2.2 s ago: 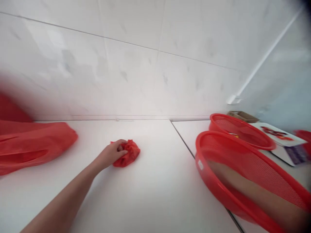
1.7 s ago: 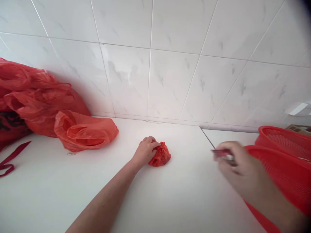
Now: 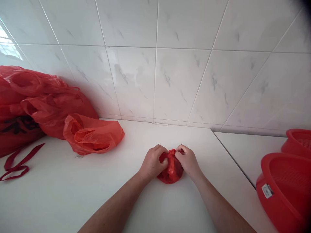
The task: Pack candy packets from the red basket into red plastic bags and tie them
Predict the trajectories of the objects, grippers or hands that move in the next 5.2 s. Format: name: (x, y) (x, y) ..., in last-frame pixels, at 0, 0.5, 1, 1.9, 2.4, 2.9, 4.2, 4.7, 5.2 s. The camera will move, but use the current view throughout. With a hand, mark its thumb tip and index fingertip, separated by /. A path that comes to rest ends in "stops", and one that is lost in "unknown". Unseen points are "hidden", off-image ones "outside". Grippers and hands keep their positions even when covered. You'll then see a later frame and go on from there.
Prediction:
small red plastic bag: (171, 168) (173, 173) (172, 172) (168, 152) (169, 162) (162, 152) (174, 161) (173, 162) (171, 163)
dark red candy packet: hidden hidden (193, 171) (195, 161) (194, 160) (193, 158) (203, 158) (184, 150) (175, 150)
left hand: (162, 159)/(167, 159) (169, 165)/(169, 165) (166, 164)/(167, 160) (151, 143)/(152, 139) (161, 152)/(165, 138) (156, 141)/(157, 140) (165, 156)/(170, 152) (170, 167)/(176, 161) (162, 159)/(170, 153)
right hand: (178, 154)/(178, 156) (178, 155)/(179, 156) (177, 160)/(173, 152) (191, 150)/(188, 145) (176, 155)/(171, 152) (189, 143)/(192, 147) (199, 141)/(199, 135) (189, 136)/(189, 134) (207, 130)/(207, 128)

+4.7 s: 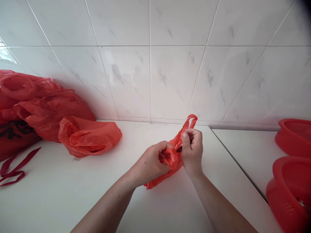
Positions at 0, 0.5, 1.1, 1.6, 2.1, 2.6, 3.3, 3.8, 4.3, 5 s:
small red plastic bag: (169, 162) (167, 163) (168, 161) (176, 175) (183, 178) (181, 170) (187, 167) (169, 162) (173, 165) (181, 176)
dark red candy packet: (180, 148) (170, 149) (170, 148) (175, 166) (180, 174) hidden hidden hidden hidden hidden
left hand: (165, 166)/(172, 160) (157, 159)/(165, 152) (153, 152)/(159, 148) (157, 161)/(163, 161) (174, 168)/(168, 168) (165, 153)/(168, 153) (169, 154)/(183, 148) (143, 125)/(148, 130) (139, 125)/(143, 125) (181, 166)/(172, 140)
right hand: (185, 134)/(185, 132) (202, 128)/(203, 125) (193, 137)/(190, 133) (198, 149)/(195, 139) (201, 156)/(190, 149) (214, 153)/(217, 155) (207, 137)/(200, 128) (203, 141)/(210, 111) (206, 127)/(193, 133) (176, 137)/(171, 146)

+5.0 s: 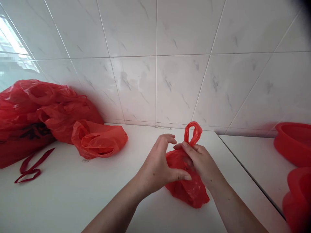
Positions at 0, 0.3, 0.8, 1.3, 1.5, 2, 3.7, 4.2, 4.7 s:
small red plastic bag: (187, 181) (183, 176) (181, 180) (182, 182) (182, 183) (180, 181) (172, 167) (174, 169) (174, 173)
left hand: (187, 171)/(177, 144) (173, 146)/(175, 152) (176, 150)/(173, 158) (176, 155)/(174, 159) (176, 158)/(172, 160) (175, 158)/(171, 160) unknown
right hand: (182, 142)/(176, 151) (194, 142)/(179, 146) (183, 153)/(179, 148) (184, 156)/(177, 149) (184, 156)/(177, 150) (186, 146)/(183, 144) (176, 161)/(173, 157) (186, 149)/(180, 142) (184, 151)/(183, 154)

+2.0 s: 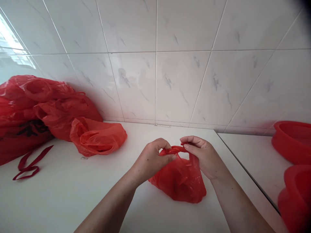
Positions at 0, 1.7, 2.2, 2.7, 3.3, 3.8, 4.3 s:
small red plastic bag: (179, 178) (171, 164) (173, 166) (173, 170) (171, 177) (178, 183) (176, 182)
right hand: (185, 144)/(182, 141) (175, 158)/(172, 154) (185, 147)/(180, 140) (183, 148)/(182, 152) (171, 162)/(164, 157) (172, 160)/(173, 165) (174, 160)/(172, 163)

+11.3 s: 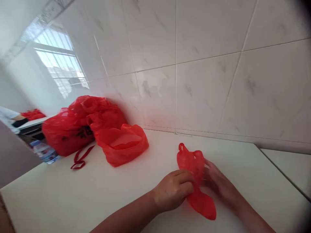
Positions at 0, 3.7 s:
flat empty red plastic bag: (195, 180) (196, 200)

